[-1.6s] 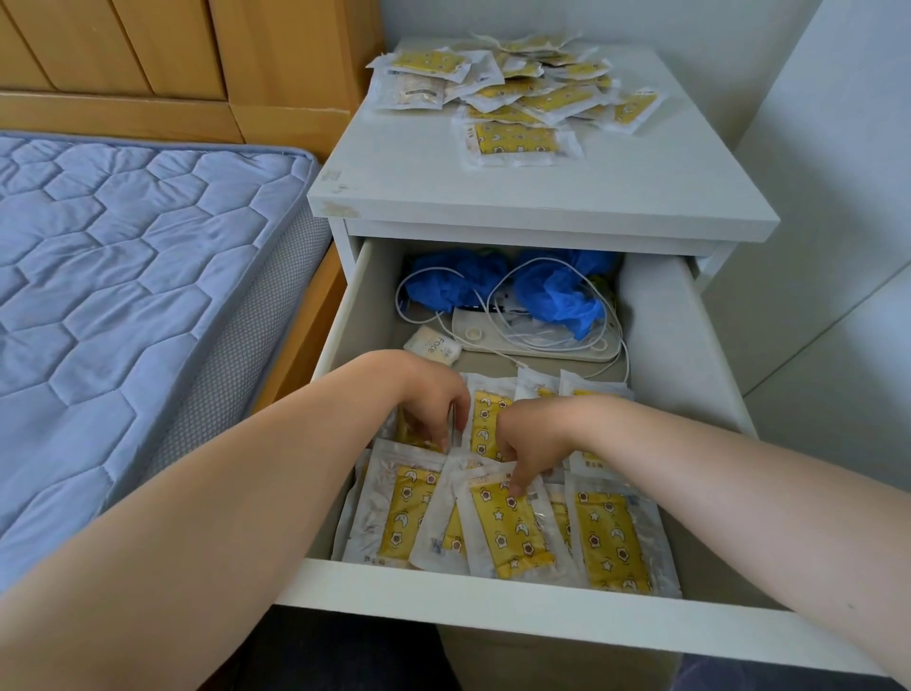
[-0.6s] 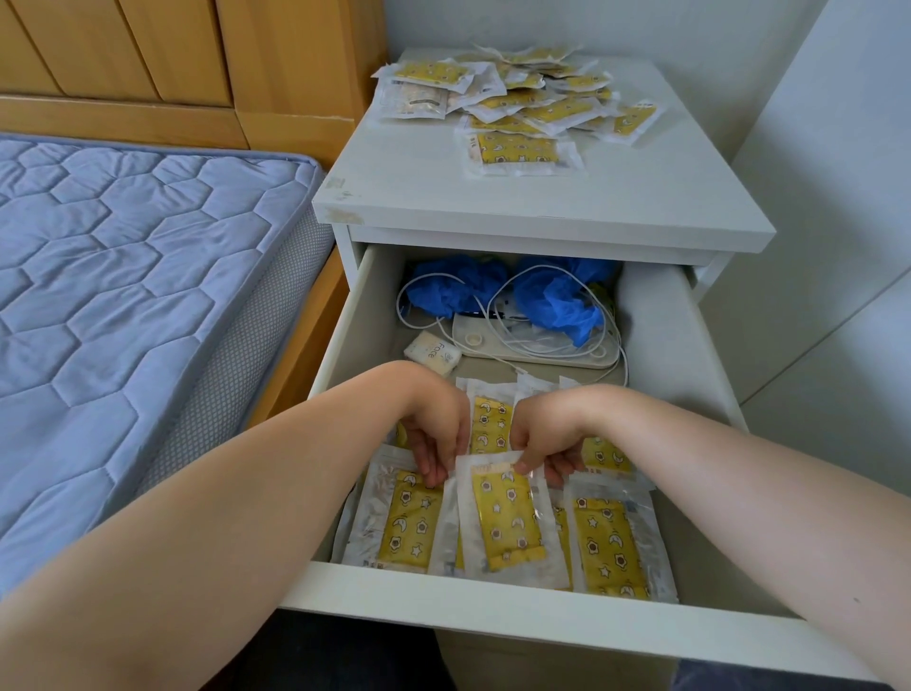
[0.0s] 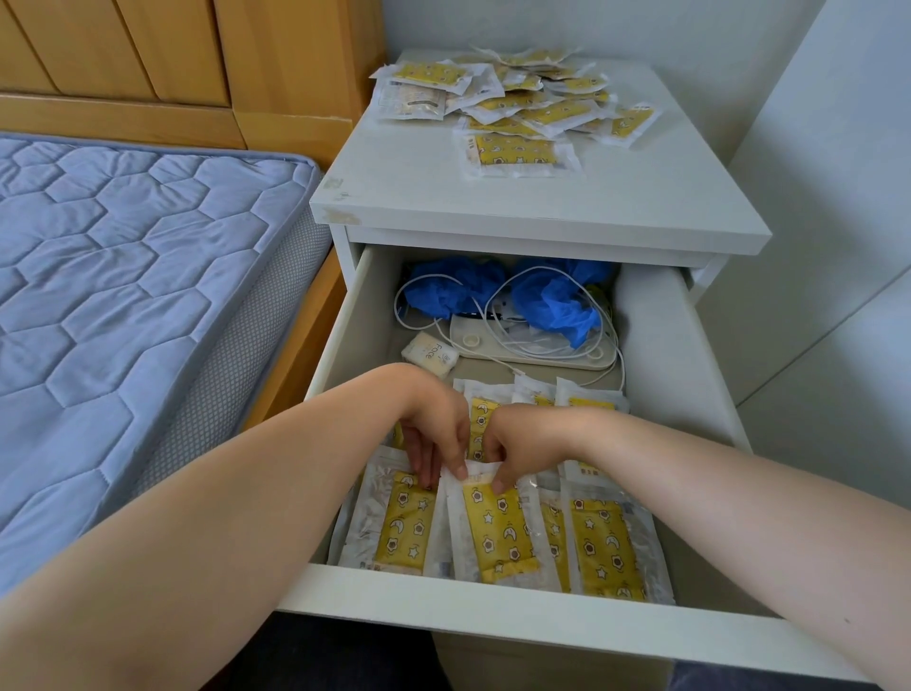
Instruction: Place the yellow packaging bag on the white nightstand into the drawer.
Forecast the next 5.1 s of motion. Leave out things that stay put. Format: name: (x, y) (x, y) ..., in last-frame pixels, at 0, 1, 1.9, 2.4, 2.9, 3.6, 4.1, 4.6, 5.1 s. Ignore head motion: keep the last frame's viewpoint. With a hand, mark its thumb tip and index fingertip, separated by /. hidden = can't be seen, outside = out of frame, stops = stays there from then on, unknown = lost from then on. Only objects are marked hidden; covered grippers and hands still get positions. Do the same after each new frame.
yellow packet: (500, 529) (481, 516) (477, 522) (502, 483) stops
yellow packet: (514, 151) (514, 151) (514, 151) (514, 151) (514, 151) (524, 162) (524, 172) (530, 177) (528, 179)
yellow packet: (559, 111) (559, 111) (559, 111) (559, 111) (559, 111) (553, 115) (540, 143) (536, 149) (531, 149)
left hand: (464, 472)/(451, 472) (466, 460)/(466, 457) (413, 470)/(411, 461) (457, 379)/(465, 372) (480, 168)/(496, 167) (515, 168)/(502, 148) (498, 135)/(486, 79) (522, 164)/(510, 142) (528, 167)/(519, 130)
right hand: (488, 488)/(505, 475) (489, 478)/(518, 473) (476, 493)/(499, 466) (507, 356)/(503, 354) (590, 192)/(572, 196) (602, 137)/(572, 90) (572, 98)/(558, 114) (616, 110)/(607, 136) (617, 98)/(598, 121)

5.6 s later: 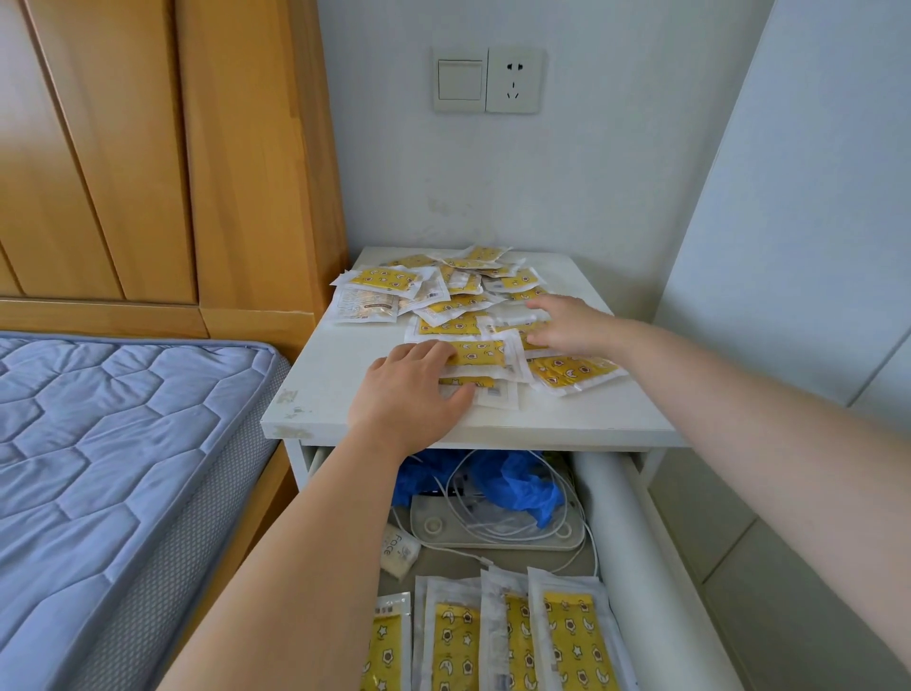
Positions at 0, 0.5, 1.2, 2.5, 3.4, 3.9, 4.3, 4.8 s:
yellow packet: (473, 385) (471, 384) (473, 386) (462, 383) (470, 357) (407, 503) (391, 487) (394, 486)
yellow packet: (474, 353) (473, 355) (474, 355) (468, 368) (469, 349) (408, 495) (392, 481) (396, 481)
yellow packet: (569, 370) (569, 370) (581, 369) (567, 341) (573, 327) (500, 487) (453, 598) (379, 616)
yellow packet: (530, 331) (537, 303) (583, 361) (579, 333) (588, 324) (496, 508) (444, 612) (366, 632)
left hand: (472, 374)/(457, 343) (470, 371)/(454, 345) (469, 373)/(454, 345) (466, 402)/(469, 337) (462, 347)/(451, 346) (402, 499)/(392, 483) (375, 484)/(372, 471) (381, 483)/(374, 467)
right hand: (530, 333)/(524, 301) (528, 308)/(546, 301) (565, 367)/(567, 353) (573, 319)/(583, 319) (581, 315)/(596, 314) (498, 498)/(508, 474) (443, 593)/(448, 598) (402, 591)/(416, 614)

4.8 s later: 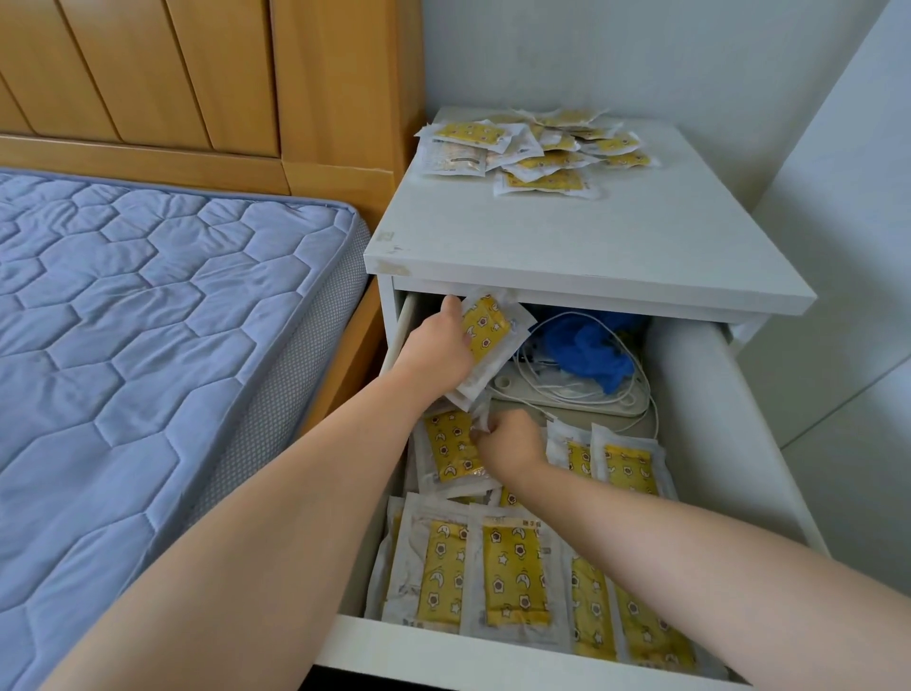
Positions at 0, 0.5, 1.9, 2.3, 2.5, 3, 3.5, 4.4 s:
yellow packet: (483, 331) (484, 329) (510, 468) stops
yellow packet: (484, 326) (485, 325) (510, 468) stops
yellow packet: (454, 446) (441, 446) (440, 461) stops
left hand: (467, 331)/(460, 317) (468, 329)/(461, 315) (449, 475)/(463, 408) (450, 488)/(469, 414) (456, 483)/(468, 418) (530, 365)/(530, 349) (521, 223)/(538, 219) (524, 209)/(505, 166)
right hand: (477, 429)/(491, 444) (458, 443)/(481, 453) (528, 439)/(536, 418) (516, 484)/(504, 410) (509, 476)/(506, 400) (571, 363)/(553, 338) (621, 245)/(597, 232) (566, 177)/(564, 188)

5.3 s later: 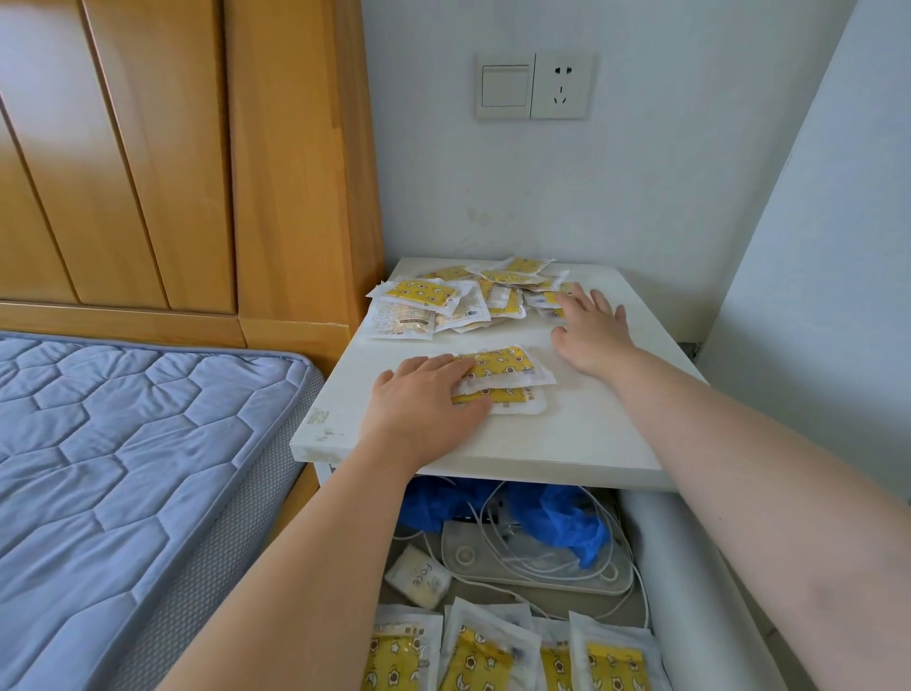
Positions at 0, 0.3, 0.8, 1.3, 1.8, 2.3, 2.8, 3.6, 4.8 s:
yellow packets: (495, 372) (497, 372) (497, 371) (495, 370) (496, 370) (492, 369) (494, 369) (497, 391) (512, 397)
yellow packet: (567, 311) (570, 321) (577, 340) (613, 370) (645, 373) (604, 342) (602, 353) (622, 373) (640, 362)
yellow packet: (555, 296) (566, 318) (566, 318) (566, 318) (566, 318) (560, 341) (605, 364) (632, 397) (668, 403)
left hand: (486, 386)/(475, 344) (484, 387)/(472, 346) (484, 386)/(471, 344) (482, 384)/(469, 344) (483, 385)/(468, 345) (481, 382)/(466, 344) (480, 382)/(464, 342) (472, 381)/(461, 374) (502, 422)/(466, 383)
right hand: (562, 324)/(558, 295) (554, 337)/(551, 320) (572, 337)/(582, 312) (588, 362)/(571, 336) (629, 378)/(657, 368) (585, 339)/(599, 330) (576, 359)/(601, 353) (631, 348)/(663, 344) (657, 347)/(671, 336)

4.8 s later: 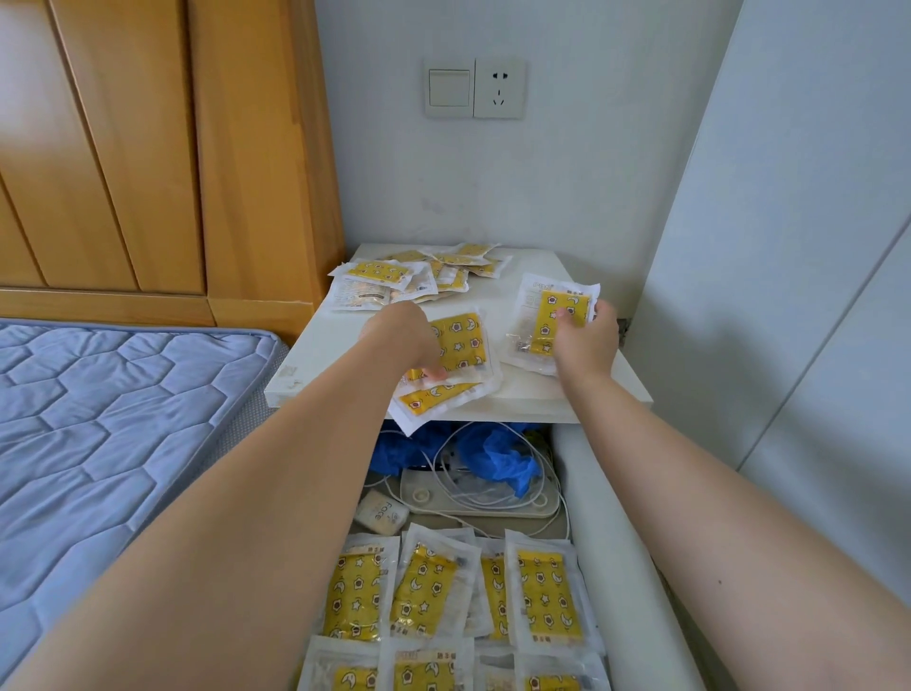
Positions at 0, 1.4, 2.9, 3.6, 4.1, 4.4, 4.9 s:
yellow packets: (453, 352) (378, 463) (435, 580) (449, 588) (445, 597) (445, 600) (465, 607)
yellow packet: (557, 322) (485, 544) (457, 511) (536, 602) (533, 616) stops
yellow packet: (545, 331) (468, 562) (460, 518) (535, 606) (535, 620) (538, 625) hidden
left hand: (443, 371)/(415, 342) (376, 465)/(371, 462) (457, 528)/(457, 508) (447, 609)/(453, 533) (437, 615)/(452, 523) (442, 595)/(453, 516) (435, 414)/(450, 410)
right hand: (566, 307)/(580, 300) (490, 530)/(491, 530) (464, 483)/(477, 492) (534, 573)/(541, 556) (531, 594)/(522, 542) (526, 580)/(527, 548) (511, 408)/(504, 417)

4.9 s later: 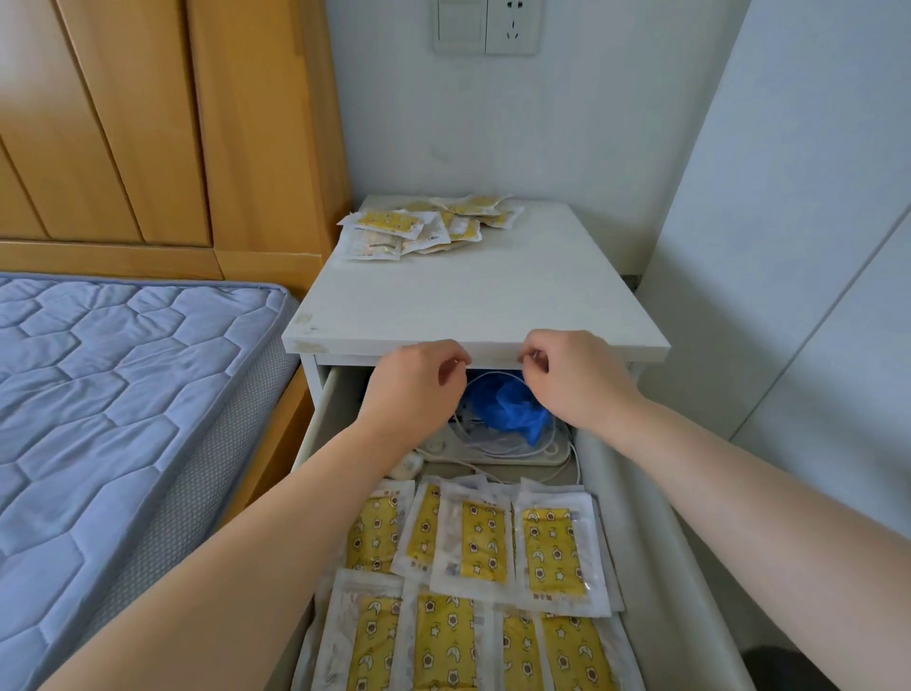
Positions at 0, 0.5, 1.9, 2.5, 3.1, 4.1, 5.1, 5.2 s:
pile of yellow packets: (404, 232) (404, 232) (416, 235) (437, 264) (438, 260) (442, 259) (432, 250) (432, 248)
yellow packet: hidden (411, 200) (411, 200) (411, 200) (412, 200) (443, 213) stops
yellow packet: hidden hidden hidden (502, 260) (502, 260) (507, 264) (537, 244) (526, 247)
left hand: (453, 356)/(467, 354) (428, 295)/(418, 276) (420, 216)/(412, 208) (443, 241)/(422, 218) (441, 248)/(422, 225) (454, 242)/(437, 224) (468, 279)/(451, 250) (467, 280)/(450, 251)
right hand: (529, 352)/(521, 361) (505, 295)/(502, 272) (443, 216)/(442, 216) (487, 197)/(491, 218) (418, 178)/(428, 219) (491, 247)/(523, 259) (522, 231)/(532, 238) (513, 235)/(528, 242)

